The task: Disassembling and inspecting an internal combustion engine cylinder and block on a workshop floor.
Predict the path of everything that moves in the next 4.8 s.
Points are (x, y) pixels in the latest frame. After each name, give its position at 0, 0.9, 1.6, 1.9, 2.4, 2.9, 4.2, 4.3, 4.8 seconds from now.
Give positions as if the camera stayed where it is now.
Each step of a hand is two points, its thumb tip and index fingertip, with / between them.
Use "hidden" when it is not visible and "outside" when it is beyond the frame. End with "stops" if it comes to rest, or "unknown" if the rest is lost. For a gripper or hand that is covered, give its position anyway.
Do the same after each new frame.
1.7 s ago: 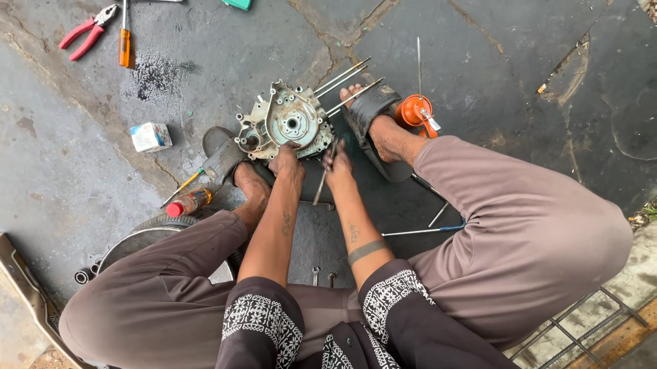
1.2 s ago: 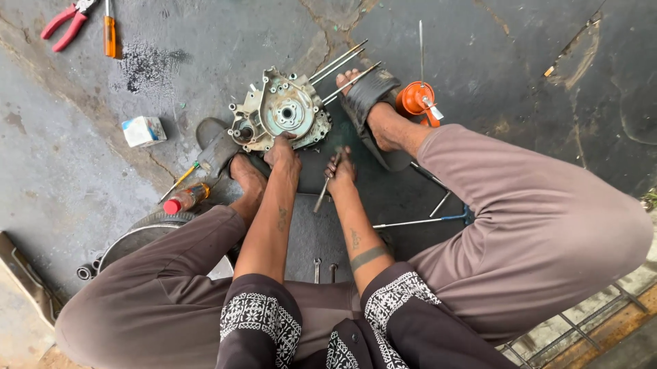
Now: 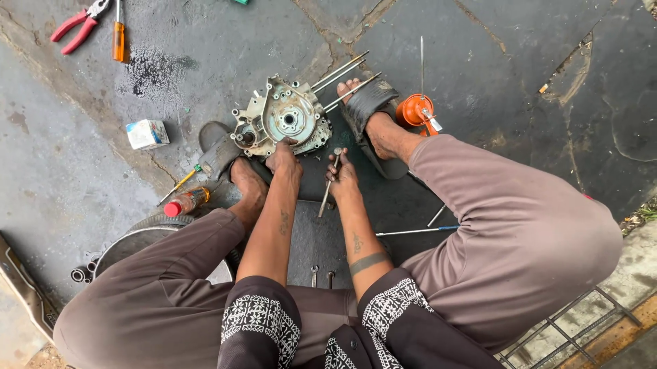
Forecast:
metal engine crankcase with long studs: (282, 118) (284, 109) (275, 112) (282, 120) (299, 135) stops
silver L-shaped socket wrench: (330, 182) (339, 187) (325, 181) (338, 186) (329, 226) stops
left hand: (293, 140)/(288, 150) (293, 134)/(291, 146) (283, 134)/(284, 144) (292, 140)/(291, 154) (256, 139)/(269, 153) (263, 141)/(265, 165) (263, 135)/(247, 149) (260, 127)/(251, 145) (263, 125)/(242, 140)
right hand: (345, 150)/(340, 153) (338, 147)/(336, 150) (337, 148)/(334, 162) (335, 173)/(341, 176) (308, 89)/(318, 73) (317, 118)/(320, 98) (369, 65)/(386, 51) (388, 62)/(411, 71) (377, 59)/(384, 77)

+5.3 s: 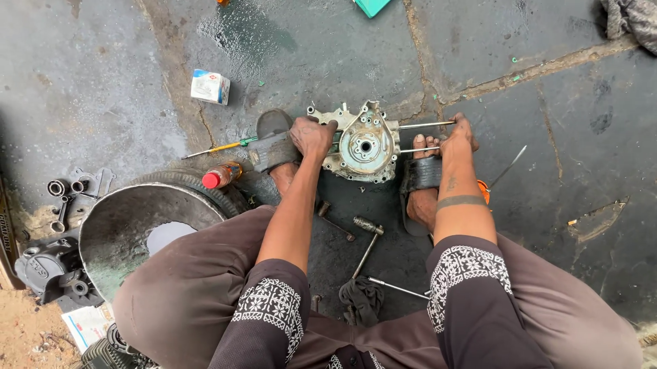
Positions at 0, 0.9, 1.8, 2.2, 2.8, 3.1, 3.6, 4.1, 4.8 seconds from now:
metal engine crankcase with long studs: (357, 144) (354, 132) (354, 133) (351, 139) (349, 133) (352, 131) (352, 133) (355, 137) (345, 135)
silver L-shaped socket wrench: (368, 246) (368, 246) (360, 248) (359, 235) (356, 212) (376, 198) (368, 200) (368, 204) (359, 222)
left hand: (334, 123)/(321, 130) (331, 109)/(300, 113) (334, 118)/(300, 123) (328, 120)/(302, 117) (331, 115)/(306, 120) (332, 113)/(291, 114) (328, 115)/(294, 115) (328, 120)/(293, 115) (319, 119)/(281, 117)
right hand: (455, 116)/(456, 131) (366, 220)/(383, 218) (385, 207)/(349, 211) (382, 202)/(366, 208) (375, 184)/(366, 186) (390, 178)/(384, 178) (383, 185)/(381, 186) (388, 180)/(382, 183) (383, 188)/(378, 192)

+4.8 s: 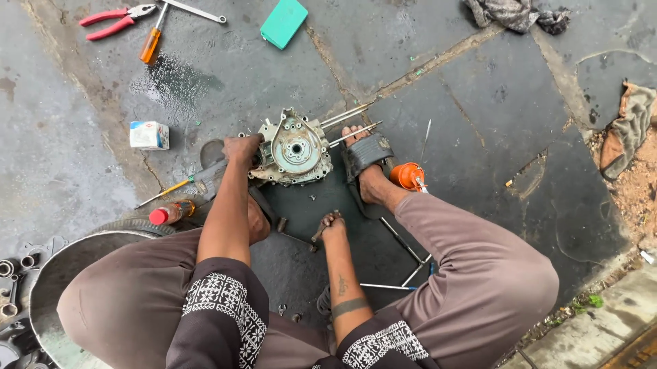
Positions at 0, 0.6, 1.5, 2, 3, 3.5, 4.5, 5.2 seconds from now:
metal engine crankcase with long studs: (291, 149) (287, 148) (307, 171) (297, 152) (281, 161) (281, 162) (286, 155) (294, 162)
silver L-shaped socket wrench: (323, 228) (325, 195) (312, 243) stops
left hand: (263, 138)/(230, 143) (259, 137)/(229, 147) (301, 164)/(272, 172) (283, 149)/(262, 169) (276, 169)/(258, 188) (271, 167)/(257, 185) (273, 146)/(255, 136) (274, 152)/(264, 161)
right hand: (338, 192)/(334, 196) (336, 182)/(333, 183) (364, 171)/(361, 150) (321, 106)/(338, 100) (305, 134)/(308, 132) (299, 128)/(303, 127) (311, 157)/(314, 159) (319, 180)/(315, 175)

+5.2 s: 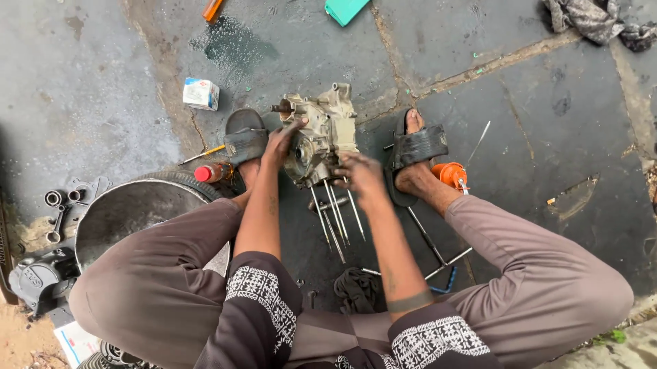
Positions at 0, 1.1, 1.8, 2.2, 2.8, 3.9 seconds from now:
metal engine crankcase with long studs: (320, 135) (317, 130) (316, 130) (336, 134) (338, 136) (321, 132)
silver L-shaped socket wrench: (324, 223) (337, 220) (342, 229) stops
left hand: (302, 123)/(289, 129) (296, 114)/(295, 115) (290, 118)/(294, 117) (325, 120)/(311, 119) (335, 123)/(312, 110) (295, 121)/(303, 123)
right hand: (345, 160)/(341, 154) (327, 224)/(340, 197) (370, 151)/(357, 161) (372, 151)/(363, 149) (371, 158)/(360, 156) (343, 178)/(343, 149)

